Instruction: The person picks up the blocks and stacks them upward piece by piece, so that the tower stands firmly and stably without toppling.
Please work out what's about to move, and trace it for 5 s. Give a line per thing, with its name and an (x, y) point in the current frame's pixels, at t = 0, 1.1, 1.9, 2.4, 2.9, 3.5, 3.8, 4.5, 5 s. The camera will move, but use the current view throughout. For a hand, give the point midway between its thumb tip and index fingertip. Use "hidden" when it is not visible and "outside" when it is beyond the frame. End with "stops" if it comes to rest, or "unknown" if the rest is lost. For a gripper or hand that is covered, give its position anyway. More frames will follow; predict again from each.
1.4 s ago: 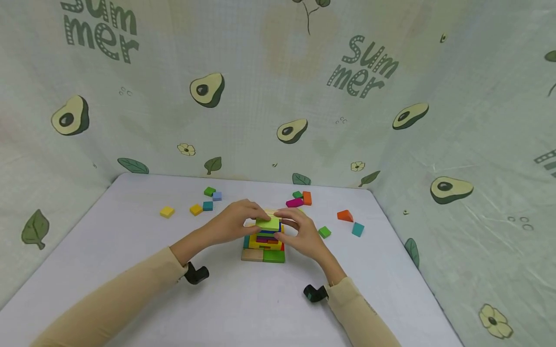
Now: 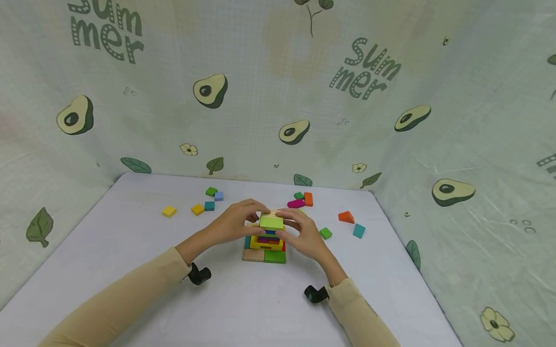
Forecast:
teal square block: (209, 205) hidden (214, 208) (220, 210) (254, 205) (271, 211) (272, 210) (275, 211) (276, 211)
left hand: (268, 225) (238, 209) (212, 210) (220, 212) (254, 207) (271, 213) (269, 212) (274, 213) (274, 214)

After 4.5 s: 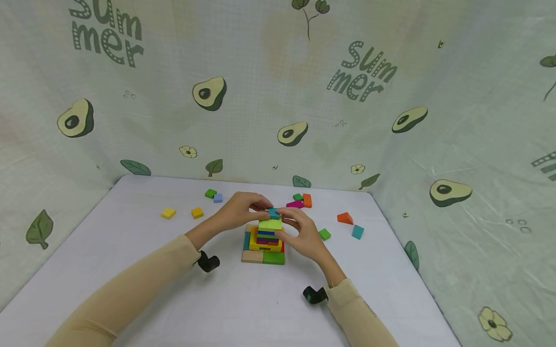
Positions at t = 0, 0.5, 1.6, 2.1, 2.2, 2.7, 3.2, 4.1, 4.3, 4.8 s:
golden yellow square block: (197, 212) (197, 212) (197, 212) (198, 212) (199, 212) (200, 213) (245, 203) (265, 213) stops
left hand: (272, 214) (272, 215) (269, 210) (217, 203) (210, 207) (201, 215) (247, 206) (268, 215) (268, 214) (263, 209)

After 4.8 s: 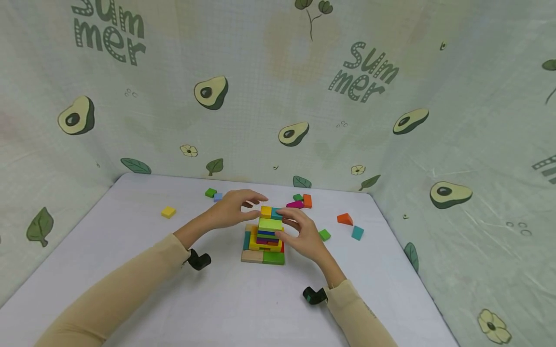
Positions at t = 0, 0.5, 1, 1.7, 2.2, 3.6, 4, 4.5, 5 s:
light blue square block: (218, 197) (218, 197) (218, 197) (227, 208) (262, 216) (277, 221) stops
left hand: (264, 209) (223, 195) (218, 199) (229, 210) (262, 220) (274, 228) (275, 227) (275, 227) (253, 206)

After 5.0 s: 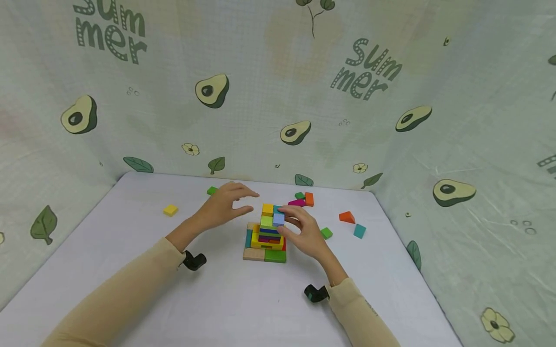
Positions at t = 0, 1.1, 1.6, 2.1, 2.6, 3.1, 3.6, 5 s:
green square block: (212, 191) (213, 196) (214, 204) (237, 203) (262, 216) (267, 219) stops
left hand: (255, 205) (212, 198) (213, 207) (238, 207) (263, 218) (266, 224) (265, 225) (170, 216)

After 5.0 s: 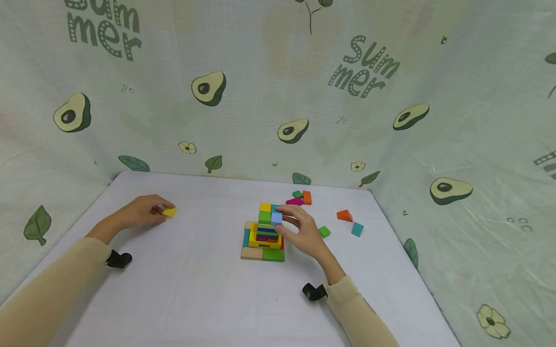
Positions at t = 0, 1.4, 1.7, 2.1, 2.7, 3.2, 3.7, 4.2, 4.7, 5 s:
yellow square block: (169, 212) (271, 204) (272, 204) (275, 206) (277, 205) (276, 206) (274, 206) (270, 206) stops
left hand: (166, 216) (272, 208) (272, 207) (272, 208) (274, 207) (267, 213) stops

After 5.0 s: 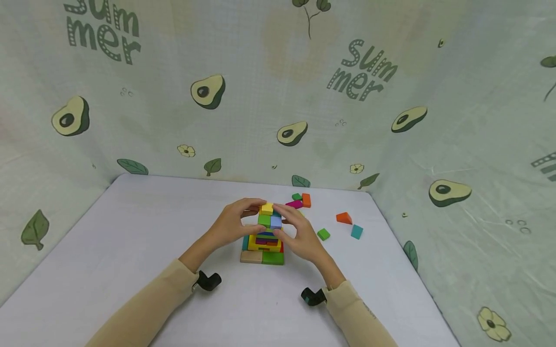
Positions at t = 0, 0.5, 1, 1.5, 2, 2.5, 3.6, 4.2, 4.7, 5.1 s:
green square block: (324, 234) (324, 234) (324, 234) (324, 234) (324, 234) hidden (323, 237) (287, 209) (277, 210) (276, 210)
right hand: (273, 220) (272, 221) (273, 220) (272, 221) (272, 221) (287, 219) (326, 241) (288, 214) (278, 213) (277, 212)

